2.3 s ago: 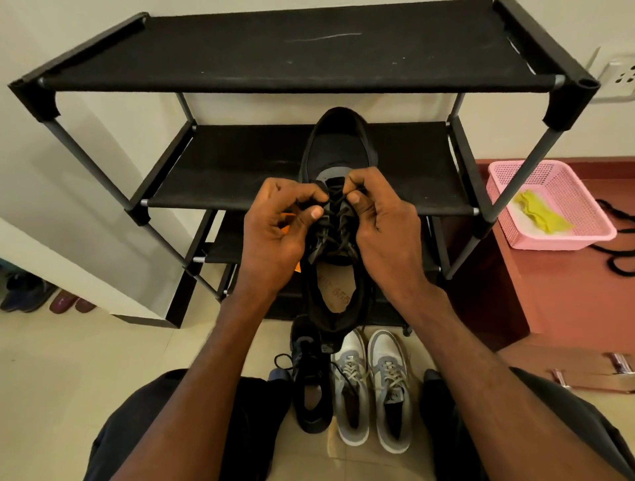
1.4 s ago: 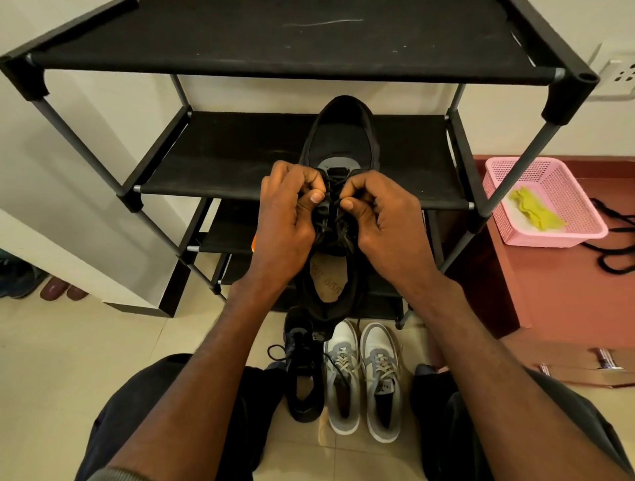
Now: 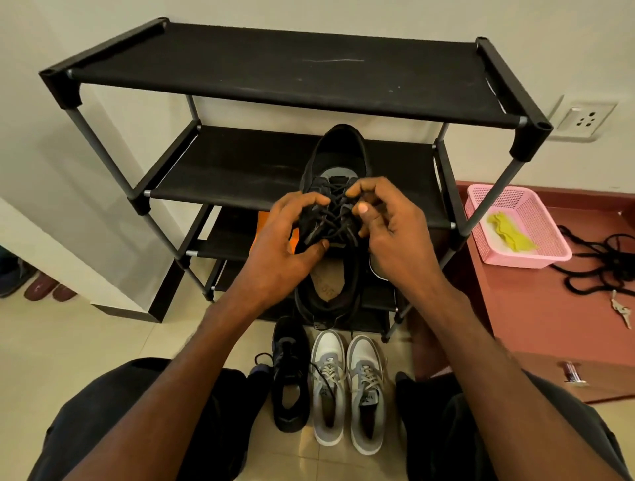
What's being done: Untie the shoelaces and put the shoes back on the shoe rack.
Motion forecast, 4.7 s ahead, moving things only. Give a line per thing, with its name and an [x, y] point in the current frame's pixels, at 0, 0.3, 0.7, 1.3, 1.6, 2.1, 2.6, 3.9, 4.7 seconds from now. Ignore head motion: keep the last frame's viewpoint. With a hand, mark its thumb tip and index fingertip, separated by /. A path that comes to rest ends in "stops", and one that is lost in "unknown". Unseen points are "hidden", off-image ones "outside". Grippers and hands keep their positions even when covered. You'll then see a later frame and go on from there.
left hand: [324, 248]/[326, 200] [330, 245]/[325, 203] [337, 248]/[326, 201] [342, 243]/[330, 192] [310, 200]/[326, 193] [316, 198]/[327, 194] [313, 197]/[325, 192] [329, 220]/[329, 195] [324, 215]/[327, 195]
right hand: [362, 206]/[349, 194] [353, 211]/[345, 204] [357, 212]/[349, 198] [350, 237]/[365, 191] [348, 241]/[365, 195] [347, 235]/[364, 195] [341, 237]/[363, 207] [364, 213]/[352, 198] [364, 208]/[356, 196]

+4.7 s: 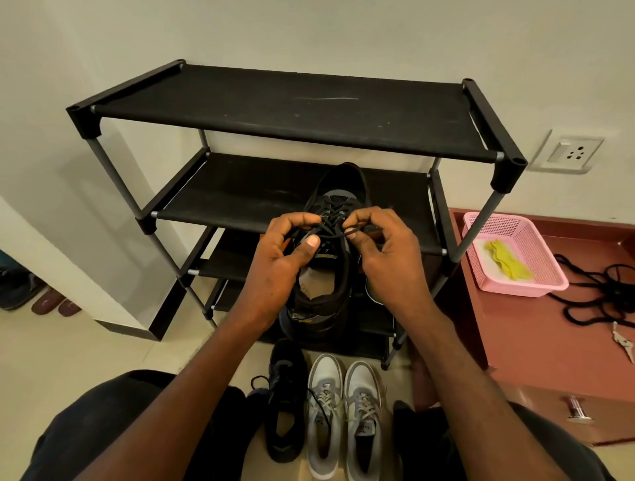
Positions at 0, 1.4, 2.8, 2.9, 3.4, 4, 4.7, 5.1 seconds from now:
left hand: [315, 239]/[319, 220] [307, 225]/[318, 219] [309, 234]/[306, 231] [309, 235]/[306, 231] [299, 228]/[304, 232] [273, 219]/[273, 213] [320, 242]/[306, 239] [318, 238]/[304, 239]
right hand: [353, 233]/[346, 222] [338, 244]/[351, 212] [395, 227]/[391, 229] [393, 232]/[390, 226] [338, 250]/[350, 230] [343, 242]/[352, 230] [337, 248]/[351, 248] [364, 239]/[356, 244]

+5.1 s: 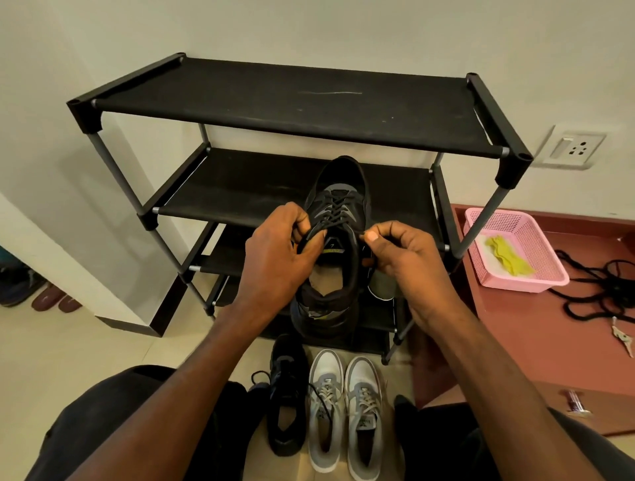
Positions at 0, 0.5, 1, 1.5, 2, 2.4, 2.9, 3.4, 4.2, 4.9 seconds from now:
black sneaker: [332, 248] [331, 248] [333, 249] [329, 252] [333, 248] [337, 253] [344, 250] [346, 270] [364, 270] [365, 267]
left hand: [322, 233]/[308, 235] [327, 238]/[303, 234] [325, 231]/[303, 241] [298, 193]/[283, 223] [273, 182]/[259, 192] [267, 194]/[253, 203] [275, 164]/[259, 187] [374, 138]/[368, 158] [372, 194]/[381, 209] [372, 191]/[384, 205]
right hand: [368, 235]/[360, 239] [342, 247]/[356, 226] [342, 240]/[356, 233] [358, 202]/[364, 216] [412, 220]/[411, 217] [449, 216]/[452, 212] [457, 193]/[461, 205] [363, 143]/[380, 159] outside outside

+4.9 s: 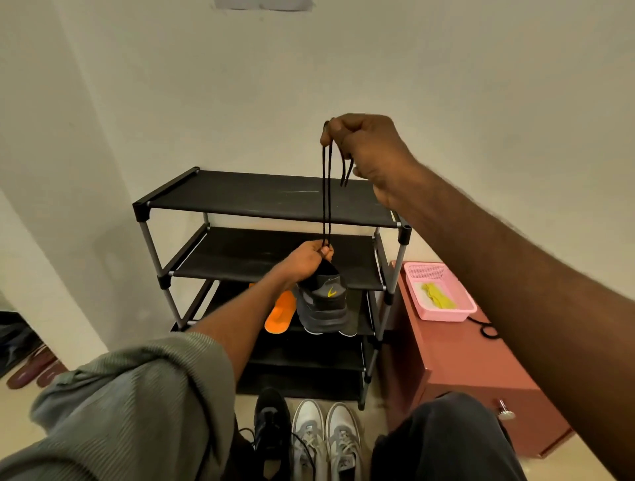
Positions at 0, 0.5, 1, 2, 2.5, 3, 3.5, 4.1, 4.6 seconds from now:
black sneaker: [321, 292] [321, 292] [321, 291] [318, 287] [317, 285] [315, 283] [301, 277] [214, 242] [204, 243]
left hand: [326, 250]/[334, 259] [326, 252]/[333, 261] [324, 252]/[332, 261] [308, 275]/[325, 269] [308, 280]/[316, 278] [311, 293]/[311, 286] [288, 277]/[283, 270] [183, 242]/[197, 246] [176, 248]/[189, 246]
right hand: [338, 126]/[327, 145] [327, 243]/[329, 237] [346, 264]/[339, 267] [318, 297]/[329, 262] [314, 305]/[340, 244] [313, 306]/[323, 277] [301, 307]/[304, 279] [203, 258]/[211, 243] [195, 259]/[203, 245]

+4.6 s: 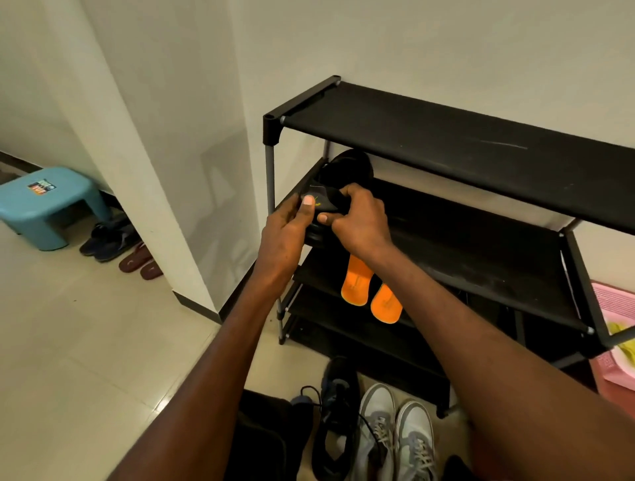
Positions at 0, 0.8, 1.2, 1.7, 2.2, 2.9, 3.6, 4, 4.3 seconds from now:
black sneaker: [336, 420] [336, 420] [336, 420] [339, 411] [335, 424] [412, 408] [468, 302] stops
left hand: [307, 199]/[319, 197] [305, 227]/[291, 199] [393, 407]/[394, 393] [345, 431]/[331, 396] [341, 411]/[338, 399] [436, 422]/[423, 399] [468, 310]/[471, 279] [479, 313]/[481, 279] [491, 317]/[492, 265]
right hand: [320, 216]/[333, 196] [396, 288]/[395, 263] [415, 411]/[411, 409] [356, 439]/[352, 419] [357, 430]/[363, 405] [468, 456]/[475, 440] [522, 292]/[515, 274] [515, 284]/[511, 275] [521, 282]/[517, 278]

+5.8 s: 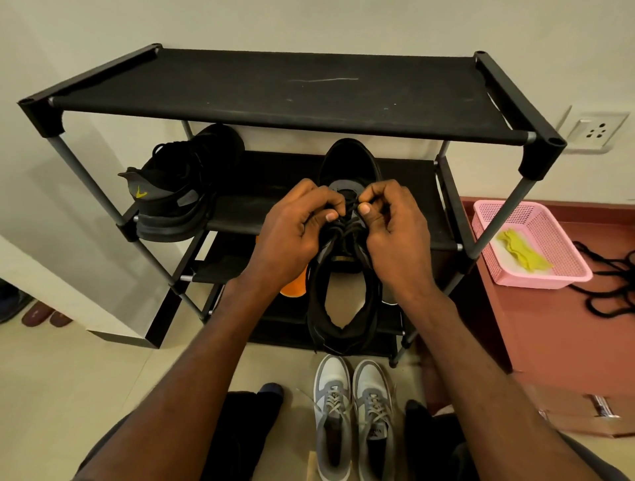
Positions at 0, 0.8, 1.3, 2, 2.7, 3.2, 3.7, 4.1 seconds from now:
left hand: [332, 211]/[343, 210] [330, 208]/[338, 208] [326, 205]/[333, 212] [323, 222]/[334, 214] [322, 227]/[330, 219] [311, 218]/[318, 211] [311, 218]/[322, 215] [317, 227]/[323, 215]
right hand: [368, 208]/[361, 198] [367, 209]/[357, 203] [365, 214]/[357, 206] [365, 227]/[357, 215] [366, 228]/[361, 216] [377, 226]/[378, 208] [376, 220]/[373, 215] [371, 230]/[365, 218]

